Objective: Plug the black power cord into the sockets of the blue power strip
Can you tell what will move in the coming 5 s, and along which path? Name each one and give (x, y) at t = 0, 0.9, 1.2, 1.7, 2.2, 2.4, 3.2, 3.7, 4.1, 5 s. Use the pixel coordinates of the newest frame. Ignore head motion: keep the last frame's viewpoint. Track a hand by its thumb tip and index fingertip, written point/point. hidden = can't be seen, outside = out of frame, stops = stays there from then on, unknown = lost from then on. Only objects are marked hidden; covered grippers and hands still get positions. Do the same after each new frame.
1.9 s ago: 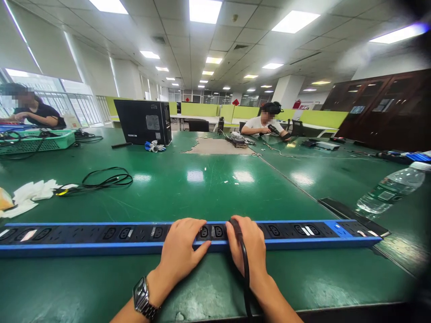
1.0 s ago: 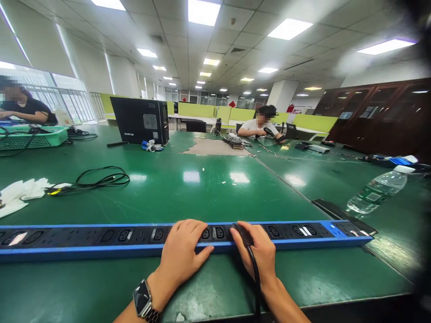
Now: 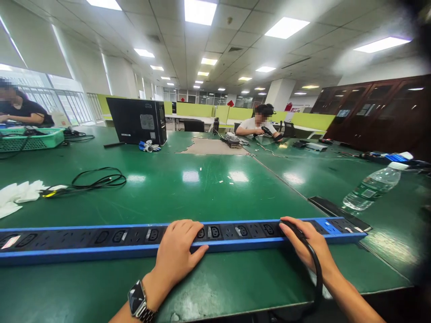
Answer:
black power cord with plug: (298, 233) (234, 238) (239, 240) (180, 237) (159, 235) (126, 240) (117, 237) (129, 243) stops
left hand: (202, 245)/(203, 229) (208, 246)/(208, 225) (233, 238)/(241, 225) (179, 232)/(186, 220) (162, 230)/(162, 216) (135, 236)/(135, 219) (127, 241)/(128, 223) (133, 247)/(138, 230) stops
right hand: (284, 225)/(282, 220) (223, 233)/(225, 225) (231, 245)/(237, 222) (227, 246)/(236, 222) (227, 246)/(237, 222) (227, 246)/(236, 223) (228, 247)/(236, 222) (227, 245)/(235, 222) (252, 266)/(249, 239) (253, 273)/(248, 257)

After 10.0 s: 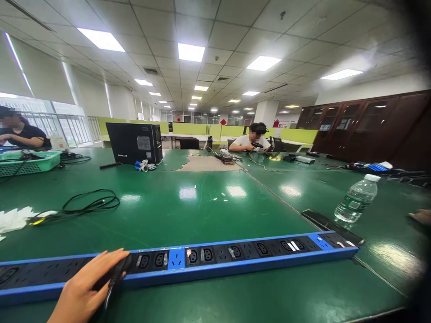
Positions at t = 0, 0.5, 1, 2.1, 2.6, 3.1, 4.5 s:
black power cord with plug: (119, 269) (119, 268) (160, 260) (226, 251) (226, 254) (232, 249) (176, 257)
left hand: (118, 273)/(127, 254) (117, 273)/(127, 254) (157, 261)/(163, 245) (190, 269)/(189, 245) (211, 269)/(215, 243) (215, 243)/(227, 230) (164, 268)/(173, 231)

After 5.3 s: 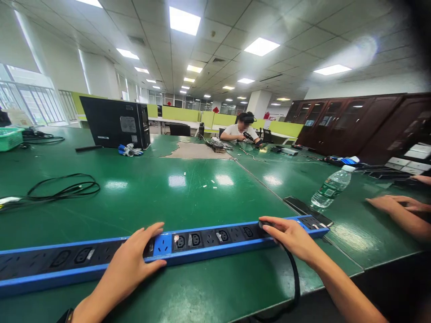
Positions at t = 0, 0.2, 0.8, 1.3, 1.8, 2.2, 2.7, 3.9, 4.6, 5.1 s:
black power cord with plug: (268, 227) (267, 229) (276, 229) (208, 233) (216, 236) (216, 233) (241, 212) (276, 232) (166, 241) (165, 243)
left hand: (159, 256)/(163, 224) (160, 255)/(162, 224) (267, 227)/(272, 215) (211, 235)/(213, 222) (210, 238)/(216, 231) (199, 261)/(197, 227) (201, 262)/(196, 228) (272, 231)/(272, 226) (162, 246)/(172, 232) (152, 257)/(162, 216)
right hand: (263, 225)/(258, 220) (260, 227)/(255, 223) (280, 217)/(276, 226) (279, 211)/(274, 219) (223, 213)/(225, 224) (213, 233)/(210, 229) (243, 211)/(241, 204) (270, 210)/(271, 220) (267, 213)/(268, 220) (158, 255)/(159, 239)

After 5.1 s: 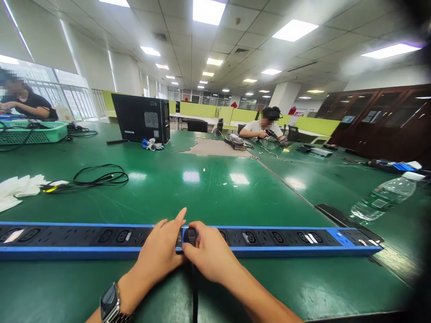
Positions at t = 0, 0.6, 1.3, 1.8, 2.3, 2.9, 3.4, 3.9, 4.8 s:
black power cord with plug: (191, 237) (246, 231) (223, 219) (133, 236) (125, 243) (235, 216) (244, 238) (239, 240) (191, 236)
left hand: (177, 249)/(187, 210) (188, 250)/(189, 213) (220, 220)/(219, 207) (144, 240)/(146, 225) (142, 251)/(137, 208) (141, 250)/(137, 209) (165, 239)/(163, 210) (216, 243)/(219, 220) (188, 240)/(196, 226)
right hand: (185, 248)/(184, 232) (244, 229)/(240, 223) (252, 217)/(253, 228) (243, 216)/(242, 228) (128, 249)/(128, 234) (230, 221)/(224, 206) (242, 239)/(236, 225) (238, 245)/(238, 224) (231, 253)/(242, 226)

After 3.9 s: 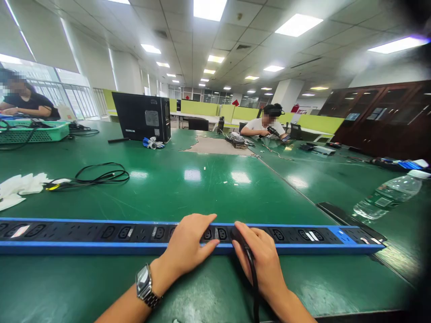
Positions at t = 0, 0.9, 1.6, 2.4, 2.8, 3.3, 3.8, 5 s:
black power cord with plug: (240, 239) (191, 234) (243, 225) (243, 240) (180, 213) (141, 235) (181, 223) (133, 233)
left hand: (217, 241)/(220, 218) (189, 237)/(196, 224) (189, 253)/(193, 207) (232, 251)/(237, 226) (185, 216)/(184, 202) (145, 242)/(151, 217) (141, 245)/(138, 204) (140, 234)/(142, 220)
right hand: (239, 243)/(239, 223) (232, 251)/(243, 224) (234, 228)/(234, 216) (234, 249)/(242, 223) (231, 250)/(243, 224) (194, 252)/(201, 225) (171, 227)/(173, 213) (195, 250)/(192, 222)

